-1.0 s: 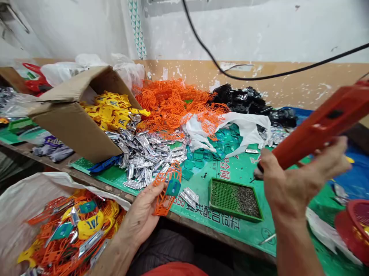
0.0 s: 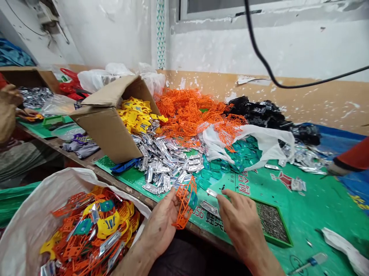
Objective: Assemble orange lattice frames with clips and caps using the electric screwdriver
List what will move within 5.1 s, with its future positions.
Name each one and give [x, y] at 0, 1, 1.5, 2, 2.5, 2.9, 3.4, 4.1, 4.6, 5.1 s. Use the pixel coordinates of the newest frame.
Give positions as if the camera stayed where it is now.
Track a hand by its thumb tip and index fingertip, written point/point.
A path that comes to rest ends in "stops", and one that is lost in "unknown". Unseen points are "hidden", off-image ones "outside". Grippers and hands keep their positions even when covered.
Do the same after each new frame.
orange lattice frame with teal cap: [186, 203] [202, 213] [203, 212] [202, 207] [205, 202] [213, 211] [232, 232] [232, 230] [228, 229] [224, 229]
silver clip: [212, 193] [209, 213] [211, 215] [210, 213] [212, 220] [226, 233] [242, 258] [238, 252] [236, 251] [234, 251]
left hand: [178, 188]/[187, 189] [196, 196]/[212, 204] [195, 198]/[207, 202] [199, 203]/[206, 203] [209, 215]/[214, 216] [218, 236]/[221, 230] [228, 257]/[239, 255] [224, 247]/[235, 250] [225, 251]/[232, 250] [221, 249]/[226, 252]
right hand: [220, 203]/[214, 200] [227, 224]/[212, 216] [229, 223]/[214, 218] [214, 221]/[212, 198] [212, 217]/[215, 209] [227, 237]/[233, 239] [243, 268]/[251, 263] [240, 263]/[246, 257] [235, 261]/[241, 256] [236, 256]/[231, 240]

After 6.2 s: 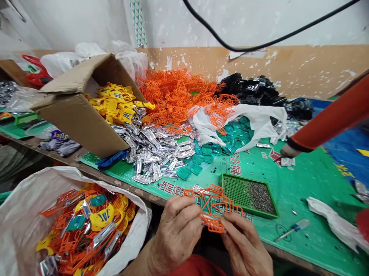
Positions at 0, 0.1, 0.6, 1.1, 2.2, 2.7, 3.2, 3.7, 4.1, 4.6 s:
orange lattice frame with teal cap: [210, 205] [210, 206] [210, 206] [210, 206] [212, 212] [212, 213] [212, 214] [212, 214] [214, 220] [218, 228]
silver clip: hidden hidden [211, 225] hidden [214, 234] [214, 235] [215, 236] [216, 237] [216, 243] [216, 250]
left hand: [199, 220]/[205, 221] [199, 220]/[206, 222] [200, 221]/[206, 226] [202, 223]/[207, 228] [206, 228]/[211, 228] [205, 230]/[210, 230] [208, 230]/[210, 231] [205, 233]/[210, 233] [201, 233]/[213, 236] [206, 239]/[213, 250]
right hand: [225, 231]/[220, 222] [224, 230]/[220, 220] [227, 231]/[219, 221] [225, 229]/[218, 220] [227, 237]/[222, 231] [225, 237]/[221, 231] [226, 237]/[222, 231] [228, 238]/[223, 232] [231, 247]/[232, 235] [227, 253]/[221, 250]

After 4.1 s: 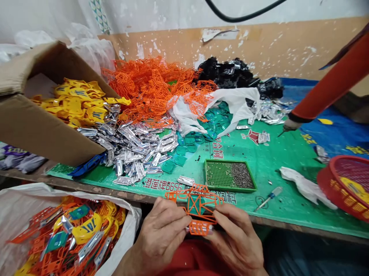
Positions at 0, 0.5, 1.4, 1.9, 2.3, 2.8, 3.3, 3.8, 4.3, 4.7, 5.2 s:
orange electric screwdriver: [332, 86] [332, 86] [332, 86] [292, 88] [257, 115] [254, 122] [253, 123] [259, 119] [264, 118] [255, 118] [252, 121]
orange lattice frame with teal cap: [196, 207] [201, 213] [184, 207] [184, 204] stops
silver clip: [199, 228] [200, 235] [186, 197] [185, 194] stops
left hand: [184, 223]/[195, 222] [190, 227]/[198, 235] [192, 199]/[198, 209] [192, 194]/[199, 200] [192, 192]/[200, 197] [192, 192]/[200, 193] [192, 191]/[199, 193] [193, 193]/[200, 192] [193, 196]/[200, 193] [195, 194]/[201, 196] [196, 195]/[202, 195]
right hand: [213, 229]/[213, 217] [208, 235]/[204, 234] [327, 103]/outside [249, 112]/[256, 99] [220, 137]/[224, 139] [219, 141]/[222, 144] [219, 142]/[222, 144] [221, 140]/[226, 142] [222, 146]/[232, 119] [209, 152]/[220, 121] [203, 154]/[214, 124]

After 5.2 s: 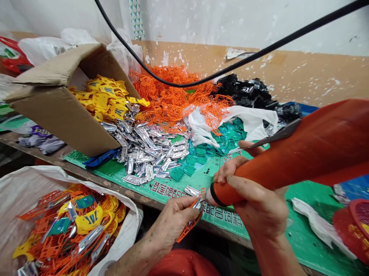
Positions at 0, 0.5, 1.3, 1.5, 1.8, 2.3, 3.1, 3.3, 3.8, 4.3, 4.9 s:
orange electric screwdriver: [294, 159] [303, 164] [292, 154] [292, 155] [291, 155] [287, 156] [303, 152] [348, 151] outside outside outside
orange lattice frame with teal cap: [192, 216] [192, 219] [201, 222] [202, 222] [202, 223] [203, 222] [203, 221] [205, 223] [211, 234] [218, 242] [220, 244]
silver clip: [195, 205] [196, 207] [193, 211] [194, 211] [193, 211] [195, 211] [198, 213] [202, 215] [208, 221] [219, 229] [222, 231]
left hand: [207, 210]/[212, 212] [207, 212]/[211, 208] [203, 208]/[198, 212] [204, 210]/[200, 213] [204, 209]/[200, 213] [204, 206]/[198, 212] [208, 202]/[202, 212] [213, 205]/[207, 212] [212, 216]/[211, 221] [227, 225]/[222, 237] [228, 229]/[226, 235]
right hand: [228, 174]/[240, 146] [219, 183]/[237, 149] [242, 164]/[246, 167] [243, 165]/[245, 167] [241, 165]/[246, 167] [241, 165]/[243, 165] [251, 163]/[255, 162] [273, 165]/[280, 159] [294, 209]/[307, 174] [302, 228]/[321, 185] [305, 234]/[319, 181]

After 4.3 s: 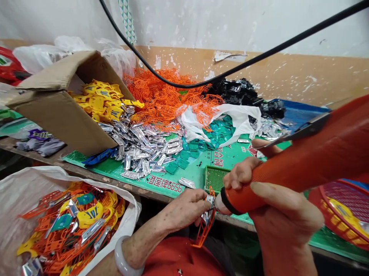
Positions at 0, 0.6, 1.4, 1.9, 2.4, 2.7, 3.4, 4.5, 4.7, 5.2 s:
orange electric screwdriver: [303, 163] [322, 173] [319, 178] [321, 185] [333, 197] [330, 178] [288, 124] [310, 117] stops
orange lattice frame with teal cap: [206, 218] [208, 220] [207, 219] [205, 219] [203, 216] [202, 214] [202, 198] [185, 184] [179, 186] [169, 193]
silver clip: [208, 208] [210, 210] [210, 207] [209, 206] [205, 204] [201, 206] [193, 198] [185, 179] [180, 188] hidden
left hand: [214, 204]/[209, 214] [214, 206]/[214, 213] [216, 206]/[214, 214] [216, 204]/[210, 213] [208, 201]/[206, 209] [204, 198]/[202, 209] [192, 187]/[194, 193] [179, 196]/[184, 179] [176, 188]/[184, 179] [168, 195]/[174, 191]
right hand: [252, 182]/[265, 151] [257, 189]/[268, 151] [242, 192]/[255, 153] [229, 200]/[237, 177] [225, 200]/[245, 169] [259, 180]/[278, 153] [247, 156]/[302, 136] [196, 193]/[192, 190] [190, 197]/[187, 197] [179, 200]/[176, 204]

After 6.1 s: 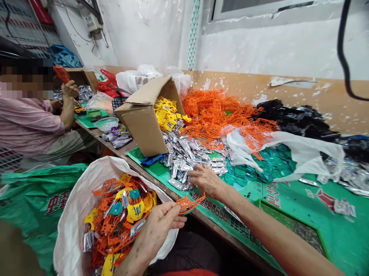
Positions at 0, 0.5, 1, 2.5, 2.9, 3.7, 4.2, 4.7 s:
orange lattice frame with teal cap: [189, 204] [192, 193] [237, 207] [257, 223] [255, 225] [260, 224] [255, 224] [249, 222]
silver clip: hidden [218, 160] [241, 223] [257, 247] [255, 249] [259, 243] [254, 244] [247, 239]
left hand: [186, 202]/[188, 210] [187, 195]/[187, 201] [225, 206]/[238, 212] [256, 245]/[258, 242] [252, 251]/[254, 244] [244, 242]/[255, 242] [238, 241]/[252, 245] [231, 237]/[244, 241]
right hand: [191, 184]/[193, 187] [213, 171]/[209, 175] [247, 224]/[241, 228] [279, 254]/[274, 251] [277, 256]/[272, 255] [279, 253]/[269, 239] [270, 254]/[261, 240] [267, 254]/[255, 240]

